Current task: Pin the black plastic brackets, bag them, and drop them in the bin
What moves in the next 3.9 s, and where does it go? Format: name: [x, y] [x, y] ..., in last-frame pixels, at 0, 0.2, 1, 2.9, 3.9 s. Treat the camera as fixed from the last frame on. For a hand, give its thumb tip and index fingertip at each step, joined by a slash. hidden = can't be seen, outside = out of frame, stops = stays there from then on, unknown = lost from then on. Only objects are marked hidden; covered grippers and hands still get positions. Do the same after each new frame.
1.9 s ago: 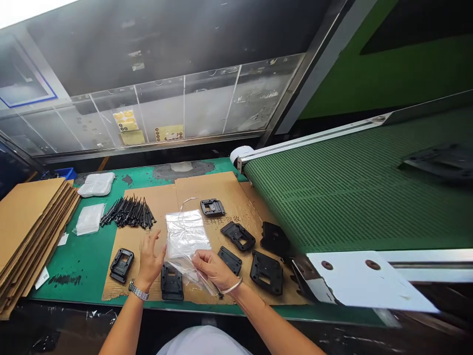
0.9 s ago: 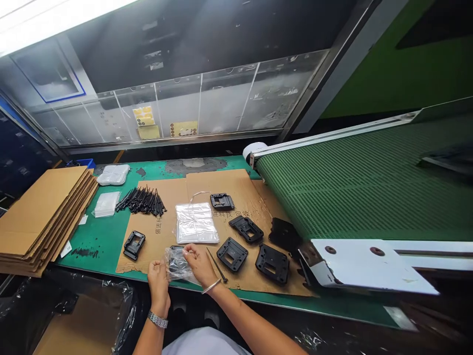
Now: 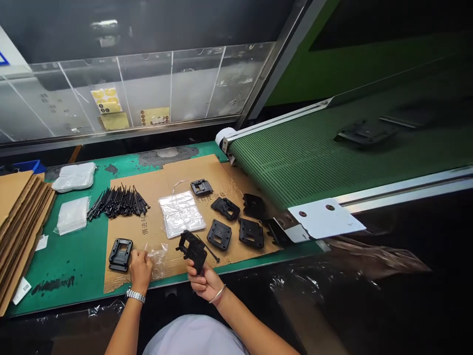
black plastic bracket: [193, 248] [201, 254] [199, 266] [171, 256] [346, 318]
clear plastic bag: [156, 261] [157, 259] [160, 262] [176, 257] [349, 319]
left hand: [145, 257]/[149, 256] [149, 255]/[151, 253] [153, 255]/[155, 252] [206, 293]/[209, 297] [356, 311]/[345, 313]
right hand: [190, 257]/[191, 267] [199, 268]/[199, 272] [196, 273]/[194, 285] [184, 260]/[185, 253] outside/[347, 341]

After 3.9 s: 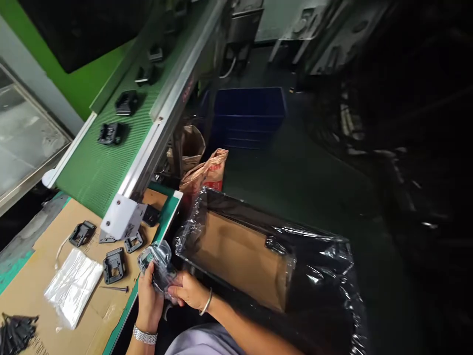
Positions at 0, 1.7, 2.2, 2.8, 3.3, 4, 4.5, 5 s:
black plastic bracket: [115, 265] [115, 265] [115, 265] [114, 262] [85, 307] [65, 340] [78, 336] [77, 348]
thin black pin: [114, 288] [114, 288] [114, 288] [114, 288] [106, 290] [93, 294] [79, 315] [77, 330]

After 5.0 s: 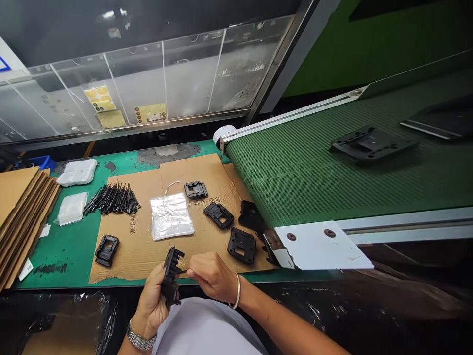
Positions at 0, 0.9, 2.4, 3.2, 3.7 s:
black plastic bracket: [171, 276] [172, 285] [174, 311] [173, 284] [166, 291]
thin black pin: [186, 273] [187, 287] [198, 309] [187, 276] [182, 331]
left hand: [173, 268]/[172, 265] [173, 266]/[171, 253] [177, 296]/[178, 276] [169, 261]/[172, 260] [165, 266]/[171, 256]
right hand: [189, 271]/[195, 280] [194, 287]/[200, 295] [212, 319]/[209, 320] [197, 278]/[199, 288] [196, 321]/[208, 321]

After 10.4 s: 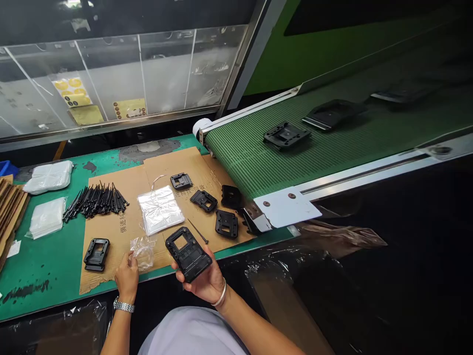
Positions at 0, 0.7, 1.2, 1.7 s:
black plastic bracket: [188, 253] [164, 281] [156, 267] [148, 259]
clear plastic bag: [142, 252] [155, 253] [148, 257] [146, 257]
left hand: [132, 257]/[132, 253] [141, 261]/[142, 256] [146, 272]/[144, 261] [161, 272]/[164, 265]
right hand: [202, 241]/[175, 253] [175, 303]/[162, 272] [163, 282]/[158, 254] [159, 262]/[160, 261]

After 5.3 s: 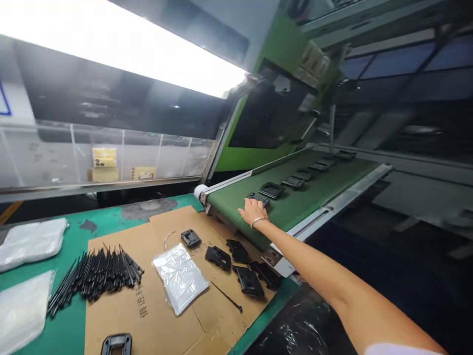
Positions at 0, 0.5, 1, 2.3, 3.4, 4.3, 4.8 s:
thin black pin: [226, 297] [226, 297] [226, 297] [253, 315] outside [264, 322] outside
black plastic bracket: [259, 200] [271, 201] [292, 339] [263, 321] [277, 342] [297, 351] [302, 343]
right hand: [239, 205]/[243, 205] [280, 208]/[281, 209] [311, 332]/[300, 339] [279, 298]/[284, 315] [307, 334]/[308, 341] [287, 297]/[295, 313] [320, 329]/[329, 342]

